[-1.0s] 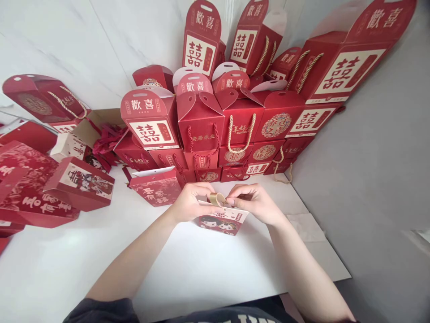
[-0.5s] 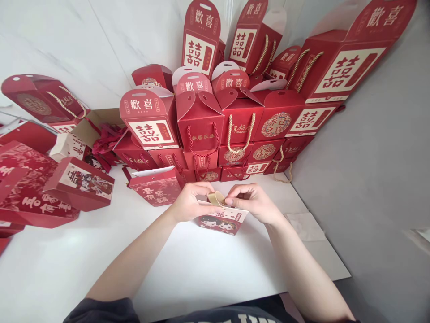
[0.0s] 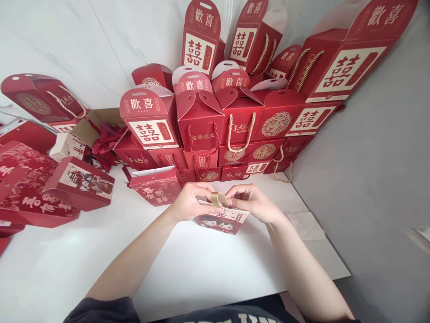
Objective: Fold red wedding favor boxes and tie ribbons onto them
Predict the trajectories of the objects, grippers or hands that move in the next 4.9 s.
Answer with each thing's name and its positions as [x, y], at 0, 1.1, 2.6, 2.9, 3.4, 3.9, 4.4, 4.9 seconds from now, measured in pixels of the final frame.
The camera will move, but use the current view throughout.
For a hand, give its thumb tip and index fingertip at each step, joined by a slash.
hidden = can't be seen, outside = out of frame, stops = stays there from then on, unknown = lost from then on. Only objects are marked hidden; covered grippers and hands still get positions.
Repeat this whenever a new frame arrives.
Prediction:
cartoon couple favor box with gold strap: [222, 220] [223, 224] [218, 210] [219, 210] [218, 210] [218, 210] [214, 211] [217, 210]
gold ribbon strap: [218, 199] [218, 205] [223, 185] [221, 185] [222, 184] [222, 184] [220, 181] [220, 179]
left hand: [223, 213]/[222, 206] [225, 216]/[217, 206] [219, 196]/[222, 194] [218, 196]/[221, 192] [218, 196]/[220, 196] [217, 193]/[220, 196] stops
right hand: [226, 202]/[225, 204] [226, 210]/[226, 211] [225, 194]/[225, 195] [223, 196]/[224, 193] [225, 196]/[228, 194] [226, 197]/[228, 192] [224, 194]/[224, 195] [228, 193]/[228, 198]

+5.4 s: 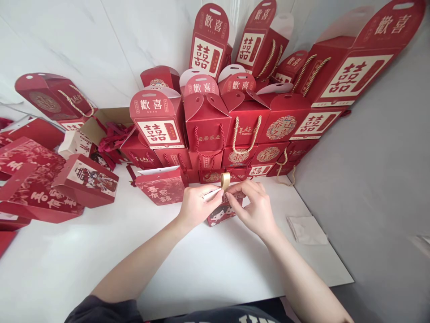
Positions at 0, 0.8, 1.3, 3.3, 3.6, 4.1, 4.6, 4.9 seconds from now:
cartoon couple favor box with gold strap: [221, 209] [221, 208] [221, 209] outside outside outside stops
gold ribbon strap: [225, 181] [225, 183] [225, 185] outside outside outside outside outside
left hand: [222, 192]/[223, 196] [221, 192]/[222, 194] [227, 201]/[224, 193] outside outside outside [143, 187]/[139, 181] [136, 180]/[129, 181]
right hand: [230, 194]/[230, 197] [229, 193]/[232, 192] [228, 195]/[229, 196] [226, 204]/[225, 215] [225, 203]/[224, 213] [220, 204]/[222, 214] stops

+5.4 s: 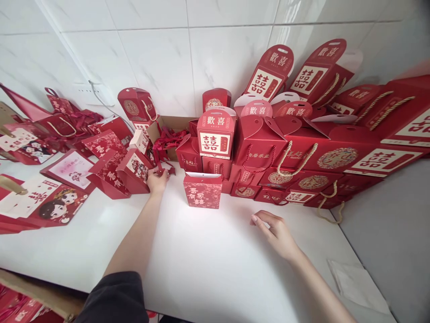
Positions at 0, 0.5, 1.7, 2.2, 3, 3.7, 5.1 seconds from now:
dark red ribbon strap: hidden hidden hidden hidden [235, 218] [217, 233] [320, 250]
red floral favor box with pink lining: [110, 174] [110, 174] [110, 174] [110, 174] [110, 174] [114, 174] [297, 197]
cartoon couple favor box with scalloped flap: [135, 171] [135, 171] [135, 171] [135, 171] [135, 171] [137, 172] [315, 248]
left hand: [167, 169]/[160, 169] [174, 162]/[172, 159] [170, 160]/[169, 159] [168, 157]/[169, 157] [215, 218]/[225, 216] [132, 167]/[104, 158] [277, 201]/[283, 183]
right hand: [255, 218]/[254, 228] [253, 218]/[253, 229] [252, 220]/[252, 231] [251, 220]/[252, 231] [240, 225]/[236, 220] [253, 222]/[247, 224] [377, 236]/[410, 238]

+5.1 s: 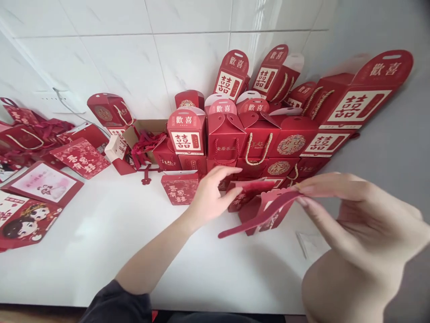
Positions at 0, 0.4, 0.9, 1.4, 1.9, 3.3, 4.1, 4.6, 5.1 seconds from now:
red floral favor box: [180, 188] [180, 188] [180, 188] [180, 188] [180, 188] [180, 188] [180, 188] [183, 191] [191, 195]
dark red ribbon strap: [259, 218] [233, 249] [195, 201] [226, 191] [227, 179] [216, 204] [212, 238] [221, 235] [225, 243]
left hand: [239, 188]/[243, 172] [230, 207]/[243, 192] [214, 176]/[234, 191] [220, 190]/[229, 180] [218, 185]/[226, 180] [220, 181]/[224, 191] [211, 193]/[211, 200] [178, 193]/[179, 188] unknown
right hand: [297, 200]/[305, 196] [243, 210]/[242, 207] [236, 199]/[228, 204] [226, 192]/[230, 192] [229, 190]/[225, 190] [237, 190]/[230, 185] [233, 205]/[222, 199] [228, 210]/[217, 210] [232, 214]/[221, 213]

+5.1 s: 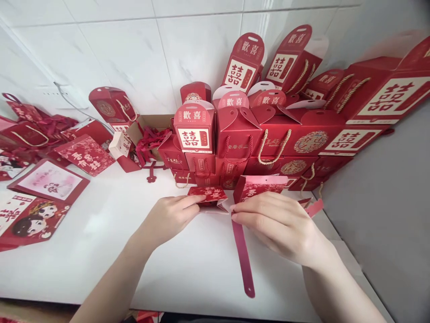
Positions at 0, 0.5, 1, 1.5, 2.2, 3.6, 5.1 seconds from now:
red floral favor box: [200, 196] [211, 201] [207, 206] [205, 208] [206, 213] [207, 246] [207, 255]
dark red ribbon strap: [243, 256] [225, 229] [216, 224] [211, 227] [229, 194] [211, 207] [200, 227]
right hand: [249, 221]/[236, 221] [226, 206]/[222, 211] [220, 199]/[214, 201] [220, 201]/[216, 203] [215, 203]/[218, 205] [218, 204]/[218, 207] [208, 235]/[208, 232]

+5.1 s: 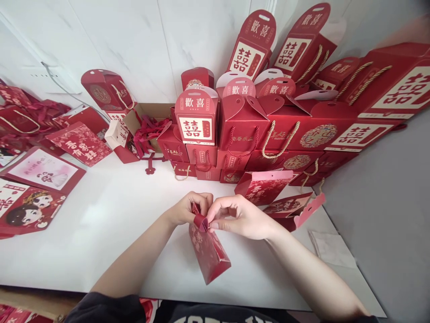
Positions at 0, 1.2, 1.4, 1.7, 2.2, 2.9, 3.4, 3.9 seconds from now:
red floral favor box: [209, 249] [203, 205] stops
dark red ribbon strap: [201, 221] [200, 186] [207, 179] [207, 180] stops
left hand: [203, 228]/[198, 220] [203, 190]/[197, 199] [205, 191]/[206, 195] [204, 190]/[205, 194] [204, 191]/[205, 194] [204, 191]/[202, 198] [206, 195]/[205, 190] [201, 190]/[201, 194]
right hand: [210, 229]/[209, 226] [203, 188]/[202, 182] [205, 183]/[204, 185] [205, 188]/[204, 183] [211, 191]/[207, 187] [213, 189]/[207, 184] [213, 190]/[205, 181] [213, 189]/[204, 180]

